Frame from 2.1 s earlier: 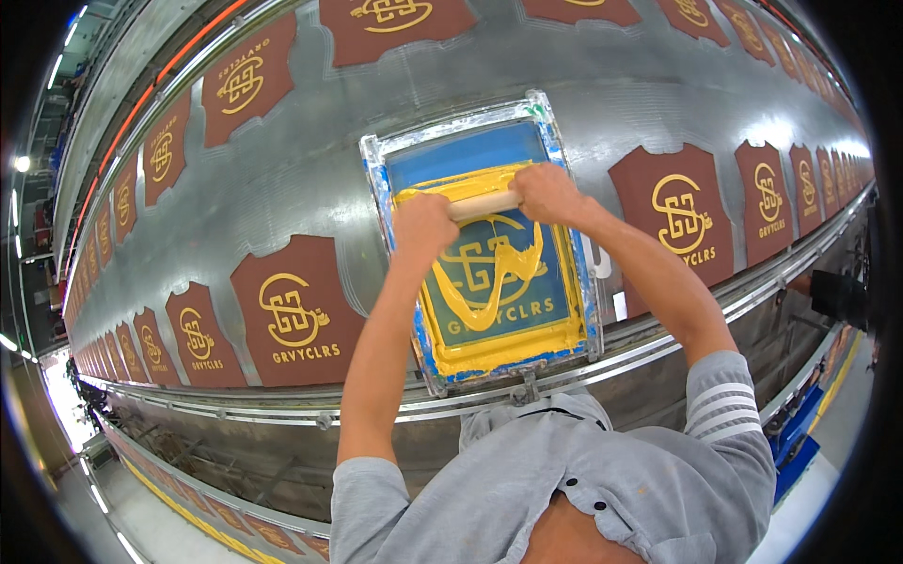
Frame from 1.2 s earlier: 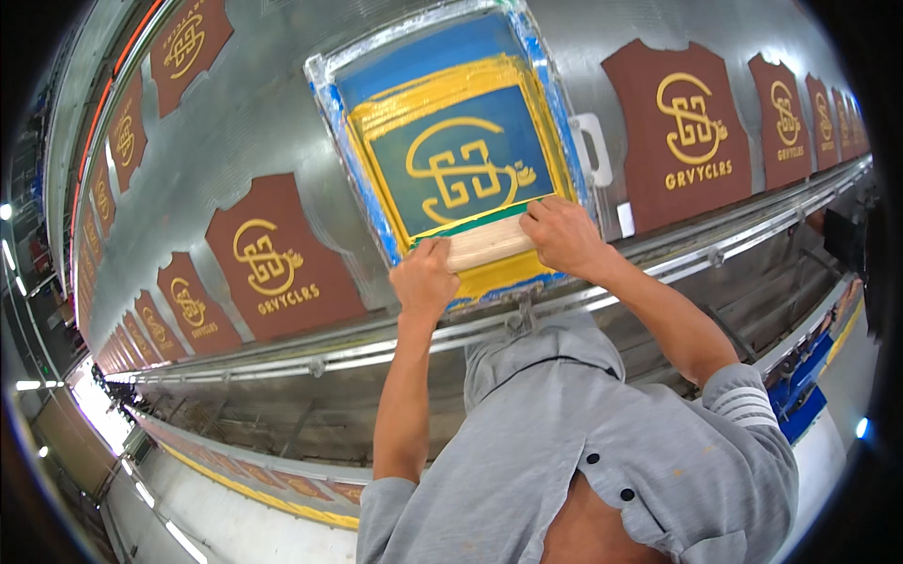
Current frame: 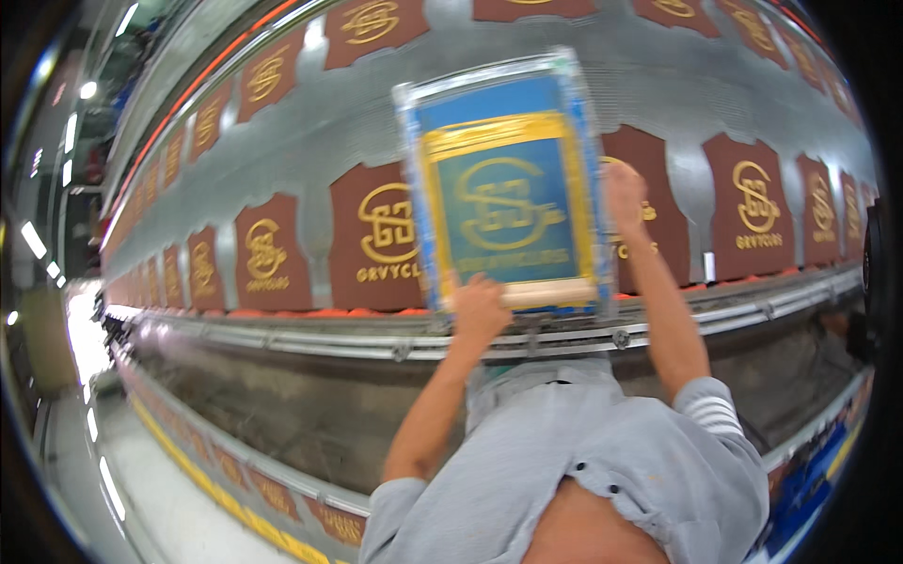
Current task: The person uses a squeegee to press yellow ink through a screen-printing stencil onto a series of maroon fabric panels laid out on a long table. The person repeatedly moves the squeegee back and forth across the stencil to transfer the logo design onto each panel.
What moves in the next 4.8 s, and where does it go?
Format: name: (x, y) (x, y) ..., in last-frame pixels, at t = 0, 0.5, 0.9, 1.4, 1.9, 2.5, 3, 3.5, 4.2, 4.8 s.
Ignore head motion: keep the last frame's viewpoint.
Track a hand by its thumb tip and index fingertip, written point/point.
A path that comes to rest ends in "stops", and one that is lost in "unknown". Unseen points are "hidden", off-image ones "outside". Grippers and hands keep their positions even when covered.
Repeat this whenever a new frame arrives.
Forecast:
screen-printing frame with blue mesh: (504, 190) (412, 214) (411, 216) (411, 216) (411, 216) (411, 216) (411, 216) (336, 213) (300, 227) (306, 221)
wooden-handled squeegee: (525, 295) (414, 305) (410, 315) (395, 203) (390, 194) (405, 312) (412, 305) (340, 302) (289, 294) (302, 280)
left hand: (502, 308)/(499, 296) (385, 310)/(393, 299) (385, 321)/(392, 306) (364, 213)/(367, 208) (357, 207)/(366, 195) (374, 325)/(379, 308) (392, 315)/(392, 298) (325, 314)/(325, 302) (274, 300)/(280, 291) (281, 288)/(287, 278)
right hand: (607, 168)/(602, 175) (489, 187)/(492, 187) (481, 182)/(486, 182) (437, 203)/(436, 199) (427, 187)/(427, 183) (438, 316)/(436, 309) (488, 192)/(507, 181) (399, 194)/(407, 193) (346, 194)/(356, 193) (342, 191)/(351, 189)

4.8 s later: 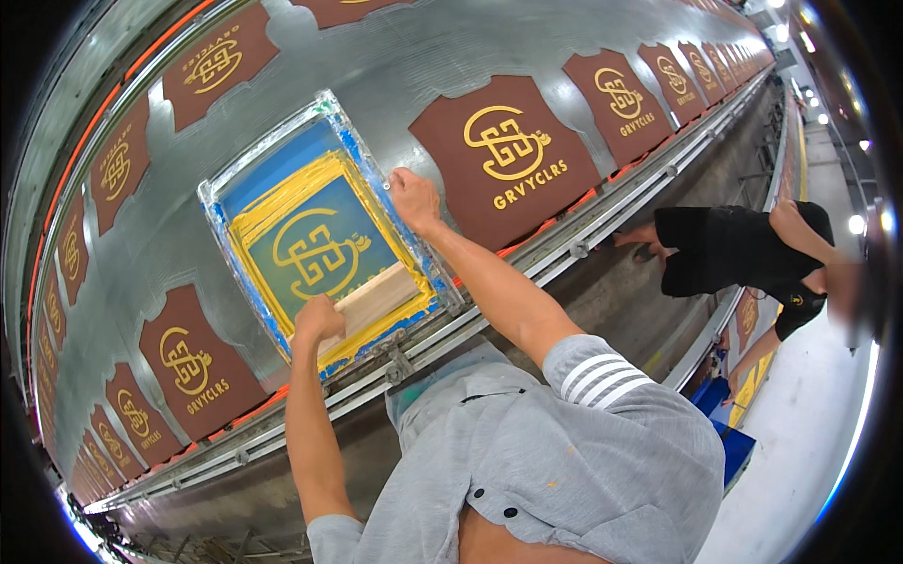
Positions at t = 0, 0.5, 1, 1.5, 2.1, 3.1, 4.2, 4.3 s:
screen-printing frame with blue mesh: (327, 240) (317, 245) (317, 245) (317, 245) (331, 223) (201, 326) stops
wooden-handled squeegee: (360, 307) (306, 221) (306, 234) (371, 325) (384, 293) (242, 395) (177, 299) (175, 297)
left hand: (338, 330)/(333, 317) (285, 242)/(289, 231) (278, 263)/(280, 245) (348, 353)/(342, 334) (367, 315)/(361, 308) (231, 407)/(229, 394) (166, 319)/(168, 314) (164, 317)/(165, 312)
right hand: (393, 177)/(394, 176) (345, 202)/(344, 197) (345, 213)/(340, 210) (414, 307)/(408, 302) (421, 149)/(423, 143) (252, 264)/(258, 259) (194, 286)/(197, 284) (193, 281)/(194, 278)

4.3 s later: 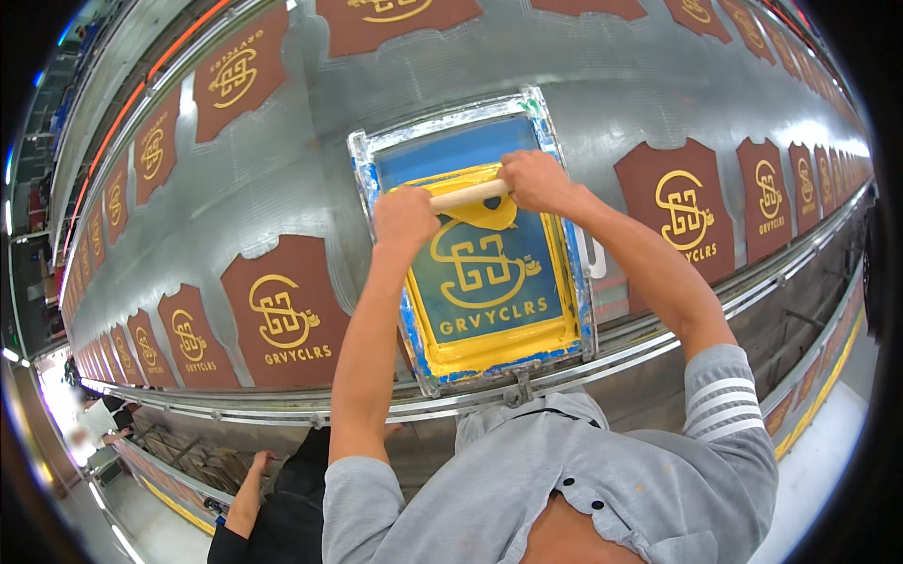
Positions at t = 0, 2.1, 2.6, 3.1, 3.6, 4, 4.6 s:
screen-printing frame with blue mesh: (474, 243) (315, 273) (305, 280) (301, 288) (294, 282) (288, 282) (294, 288)
wooden-handled squeegee: (466, 197) (340, 367) (321, 365) (308, 380) (301, 387) (300, 389) (304, 370)
left hand: (426, 215)/(425, 210) (326, 376)/(327, 368) (293, 374)/(298, 364) (284, 385)/(287, 371) (284, 387)/(282, 373) (285, 387)/(283, 374) (283, 379)/(286, 365)
right hand: (516, 190)/(512, 187) (401, 249)/(401, 247) (358, 263)/(363, 260) (334, 279)/(338, 270) (324, 281)/(327, 279) (326, 282)/(330, 273) (331, 277)/(334, 267)

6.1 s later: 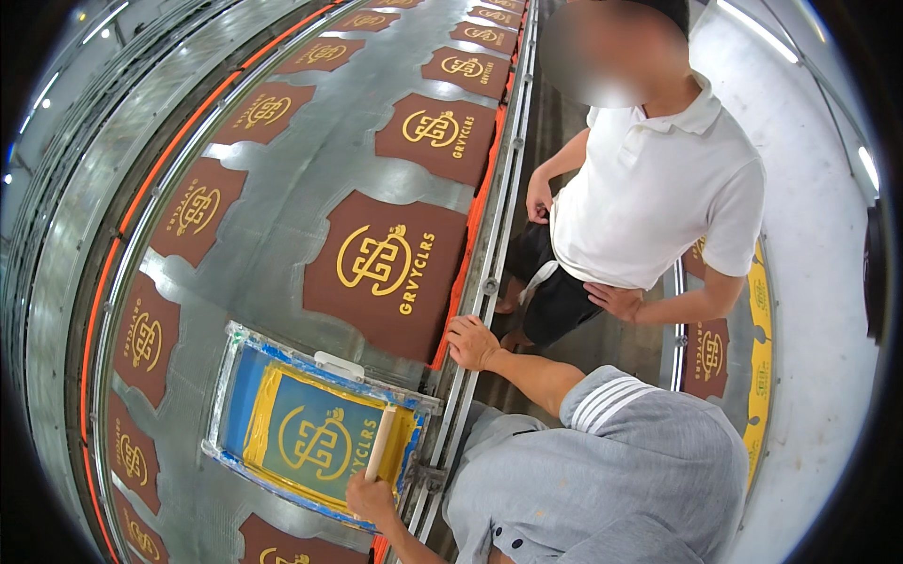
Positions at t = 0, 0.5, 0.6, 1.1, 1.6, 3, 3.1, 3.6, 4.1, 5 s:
wooden-handled squeegee: (377, 454) (377, 452) (378, 450) (373, 452) (376, 455) (376, 445) (374, 451) (379, 442) (379, 427) (400, 457)
left hand: (371, 481)/(369, 475) (371, 481)/(369, 474) (370, 480)/(368, 474) (367, 478)/(364, 476) (374, 475)/(369, 474) (375, 437)/(361, 429) (383, 442)/(377, 439) (389, 431)/(384, 430) (383, 427)/(379, 425) (401, 469)/(395, 460)
right hand: (452, 346)/(451, 340) (455, 347)/(451, 340) (455, 346)/(452, 339) (451, 346)/(448, 340) (389, 366)/(378, 345) (386, 416)/(387, 415) (387, 421)/(388, 421) (390, 419)/(373, 410) (340, 309)/(334, 294) (328, 333)/(324, 328)

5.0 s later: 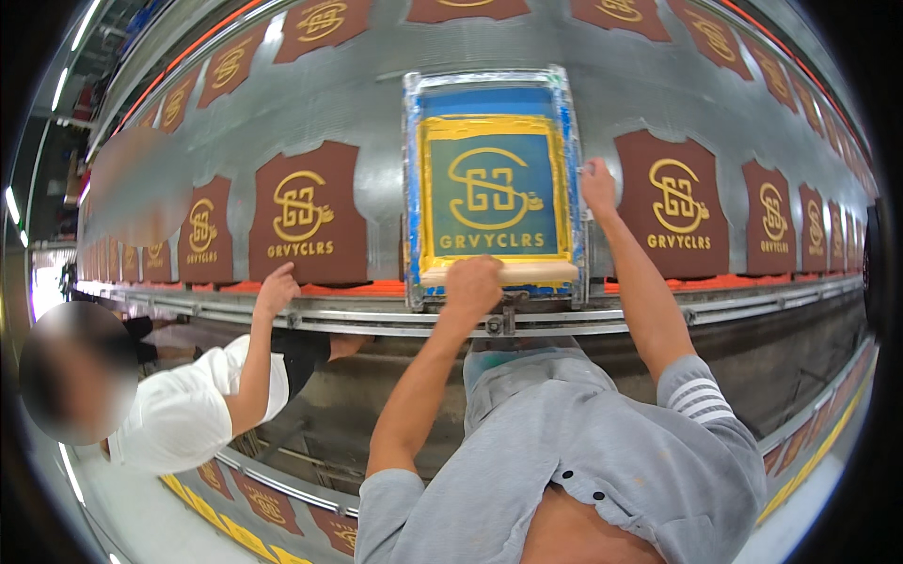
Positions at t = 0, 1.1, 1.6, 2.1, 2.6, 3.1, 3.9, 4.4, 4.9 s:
screen-printing frame with blue mesh: (494, 190) (487, 185) (487, 185) (487, 185) (490, 184) (448, 179) (337, 198) (324, 200) (324, 200)
wooden-handled squeegee: (502, 274) (493, 151) (489, 157) (490, 269) (482, 270) (440, 266) (308, 275) (303, 239) (307, 172)
left hand: (490, 279)/(497, 270) (469, 158)/(472, 154) (454, 169)/(458, 160) (456, 277)/(463, 260) (454, 278)/(458, 261) (420, 277)/(428, 263) (290, 280)/(297, 269) (294, 246)/(302, 240) (281, 181)/(286, 177)
right hand: (587, 166)/(587, 161) (532, 156)/(532, 153) (528, 162)/(526, 157) (530, 273)/(529, 266) (563, 181)/(579, 169) (546, 153)/(545, 159) (388, 175)/(395, 173) (323, 234)/(323, 215) (335, 166)/(337, 164)

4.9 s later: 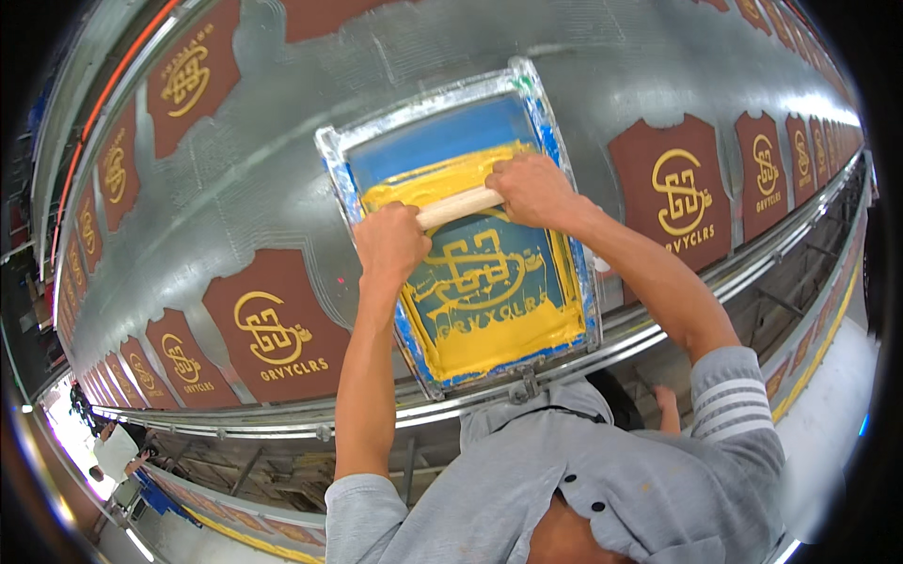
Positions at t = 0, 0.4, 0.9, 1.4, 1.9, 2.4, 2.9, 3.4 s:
screen-printing frame with blue mesh: (463, 233) (463, 233) (463, 233) (465, 232) (313, 281) (289, 301) (293, 286) (279, 308)
wooden-handled squeegee: (457, 207) (472, 258) (502, 351) (502, 337) (356, 375) (330, 381) (321, 362) (277, 295)
left hand: (413, 229)/(414, 219) (432, 282)/(434, 264) (468, 368)/(471, 346) (479, 349)/(478, 333) (340, 386)/(339, 371) (312, 389)/(313, 376) (300, 374)/(303, 365) (258, 308)/(260, 298)
right hand: (509, 194)/(503, 189) (524, 249)/(520, 242) (541, 350)/(538, 339) (577, 186)/(577, 177) (405, 247)/(408, 242) (365, 256)/(372, 246) (363, 249)/(370, 238) (307, 297)/(305, 280)

